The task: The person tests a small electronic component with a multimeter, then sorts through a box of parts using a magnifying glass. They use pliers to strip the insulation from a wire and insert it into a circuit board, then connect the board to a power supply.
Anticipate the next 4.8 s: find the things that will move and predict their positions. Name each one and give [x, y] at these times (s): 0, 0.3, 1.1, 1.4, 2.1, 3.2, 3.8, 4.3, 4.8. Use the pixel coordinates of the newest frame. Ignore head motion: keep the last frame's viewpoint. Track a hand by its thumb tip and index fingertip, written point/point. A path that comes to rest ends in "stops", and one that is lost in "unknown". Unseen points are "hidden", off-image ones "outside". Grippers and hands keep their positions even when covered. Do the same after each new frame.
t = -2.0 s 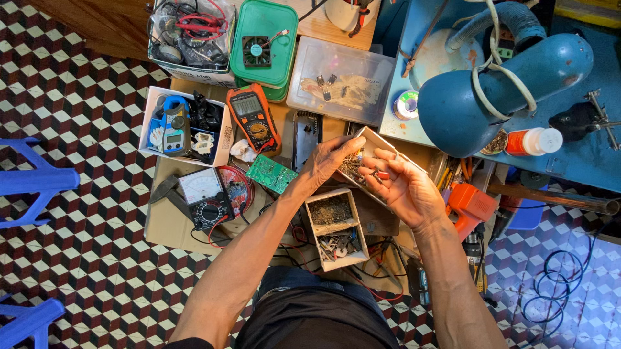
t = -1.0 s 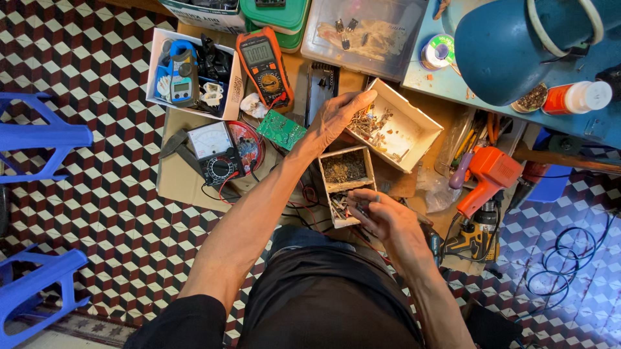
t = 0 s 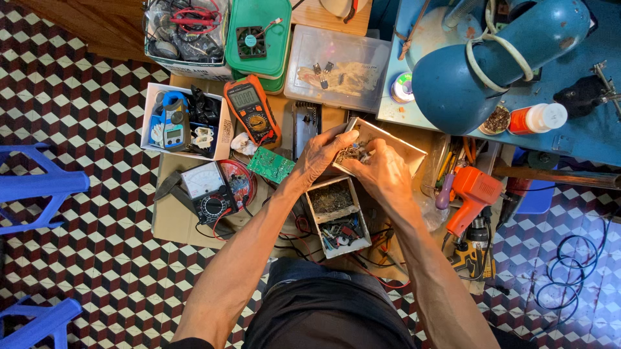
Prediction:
open cream parts box: [382, 153] [381, 150] [375, 150] [376, 150] [375, 150] [366, 152] [371, 152] stops
left hand: [352, 136]/[353, 125] [352, 130]/[355, 123] [348, 129]/[352, 123] [349, 127]/[352, 122] [347, 128]/[353, 130] [334, 134]/[344, 134] [337, 132]/[345, 132] [343, 130]/[346, 128] [345, 132]/[349, 128]
right hand: [348, 164]/[371, 155] [369, 163]/[373, 154] [394, 160]/[393, 151] [390, 164]/[388, 152] [351, 216]/[342, 207] [344, 199]/[344, 204] [341, 202]/[352, 206] [385, 158]/[387, 157] [381, 150]/[384, 154]

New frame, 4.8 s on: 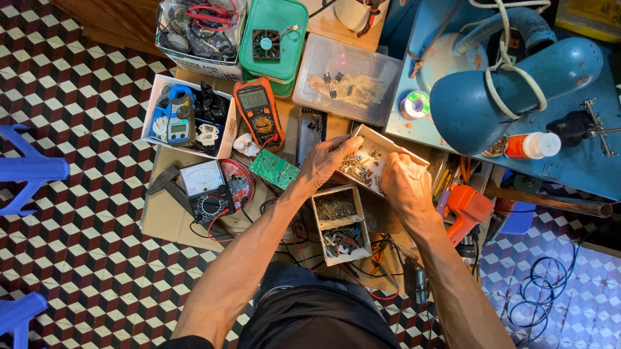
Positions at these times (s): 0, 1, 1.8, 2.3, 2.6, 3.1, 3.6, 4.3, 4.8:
open cream parts box: [380, 161] [392, 164] [389, 173] [413, 210] [434, 218] [355, 216] [351, 209] hidden hidden
two-compartment parts box: [341, 225] [341, 225] [341, 225] [341, 225] [339, 223] [293, 191] [298, 187] [354, 212] [358, 211]
tiny electronic component with wire leads: hidden hidden [413, 222] [457, 230] hidden hidden hidden hidden hidden
left hand: [358, 142]/[358, 138] [373, 147]/[371, 143] [363, 148]/[366, 139] [343, 183]/[338, 160] [323, 196]/[333, 188] [251, 188]/[251, 172] [261, 196]/[259, 194] [318, 215]/[315, 203] [331, 224]/[320, 207]
right hand: [387, 163]/[390, 166] [384, 162]/[395, 166] [430, 213]/[427, 213] [452, 230]/[448, 213] [462, 240]/[456, 223] [388, 207]/[384, 190] [385, 237]/[389, 224] [400, 227]/[393, 217] [388, 222]/[399, 203]

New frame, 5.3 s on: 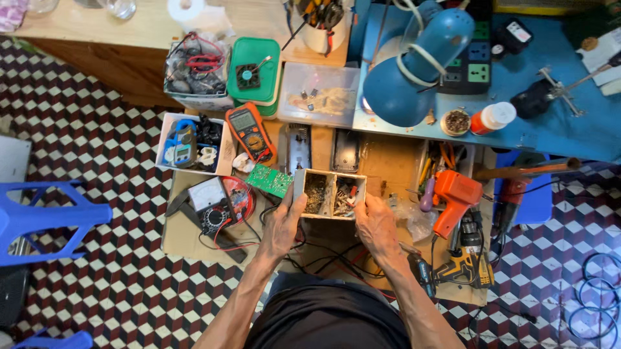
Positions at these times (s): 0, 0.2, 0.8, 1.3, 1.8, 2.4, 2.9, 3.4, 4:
two-compartment parts box: [330, 195] [379, 192] [430, 208] [300, 172] [236, 127] [231, 148] [328, 87] stops
cluster of small black transistors: [310, 98] [310, 98] [310, 98] [310, 98] [310, 98] [295, 94] stops
left hand: [304, 195]/[298, 175] [361, 194]/[340, 162] [425, 197]/[428, 160] [273, 159]/[261, 135] [216, 123]/[215, 109] [210, 139]/[212, 130] [313, 79]/[310, 70] [300, 105]/[312, 106] [379, 195]/[385, 191]
right hand: [363, 201]/[363, 204] [405, 213]/[401, 221] [439, 236]/[451, 220] [345, 189]/[337, 181] [300, 118]/[304, 121] [286, 95]/[296, 79] [354, 207]/[360, 200] [384, 208]/[417, 190] [411, 211]/[407, 203]

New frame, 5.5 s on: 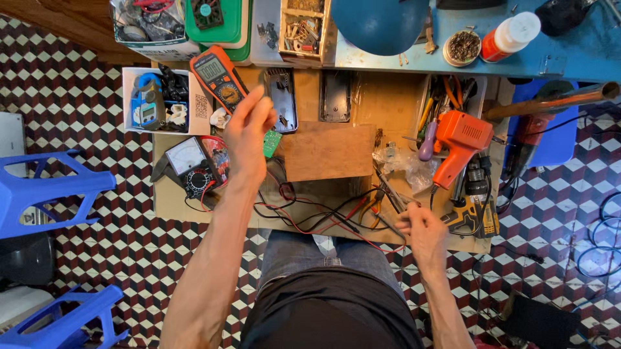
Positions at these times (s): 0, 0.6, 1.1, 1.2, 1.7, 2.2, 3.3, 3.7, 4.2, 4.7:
orange-handled needle-nose pliers: [373, 206] [373, 197] [378, 197] [379, 196] [384, 191] [393, 233] [367, 133] [356, 134] [351, 133] [350, 130]
left hand: [264, 105]/[262, 93] [259, 189]/[270, 184] [269, 210]/[277, 208] [271, 211]/[279, 209] [279, 206]/[288, 204] [297, 152]/[307, 147] [334, 82]/[341, 76] [330, 83]/[336, 79] stops
right hand: [411, 207]/[403, 211] [361, 182]/[370, 180] [369, 182]/[374, 181] [369, 183]/[375, 185] [384, 175]/[381, 187] [381, 196]/[366, 202] [362, 126]/[342, 126] [355, 124]/[332, 126] [351, 122]/[326, 128] [350, 118]/[329, 127]

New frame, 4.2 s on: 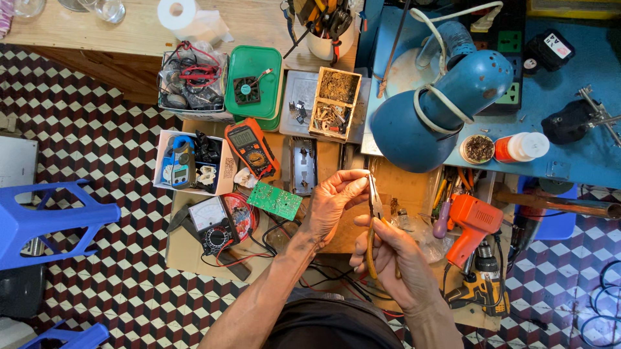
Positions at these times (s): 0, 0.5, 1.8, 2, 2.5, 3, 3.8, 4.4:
orange-handled needle-nose pliers: [376, 217] [375, 216] [373, 215] [374, 215] [376, 224] [383, 228] [377, 222] [388, 230]
tiny electronic component with wire leads: [371, 174] [372, 175] [374, 178] [375, 179] [375, 181] [374, 187] [376, 182] [368, 173]
left hand: [360, 182]/[366, 176] [361, 182]/[366, 175] [365, 182]/[370, 175] [366, 184]/[371, 177] [361, 183]/[369, 179] [361, 189]/[372, 191] [365, 193]/[373, 185] [356, 177]/[365, 174]
right hand: [384, 223]/[359, 222] [384, 220]/[364, 227] [380, 219]/[361, 226] [379, 219]/[362, 227] [383, 228]/[358, 222] [390, 232]/[363, 231] [388, 221]/[367, 228] [382, 234]/[369, 233]

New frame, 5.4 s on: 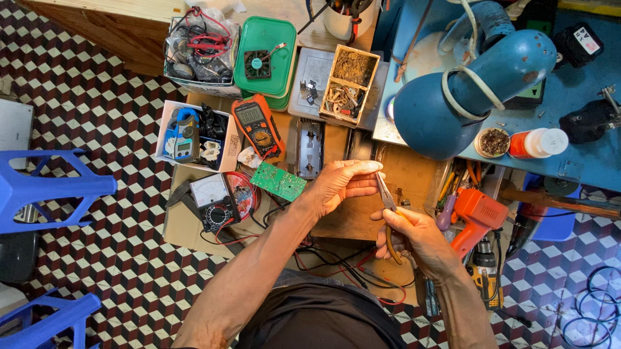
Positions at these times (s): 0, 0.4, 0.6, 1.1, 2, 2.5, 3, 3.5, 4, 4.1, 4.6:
right hand: [391, 212]/[376, 219] [394, 214]/[379, 221] [392, 214]/[378, 221] [389, 210]/[376, 221] [387, 216]/[371, 215] stops

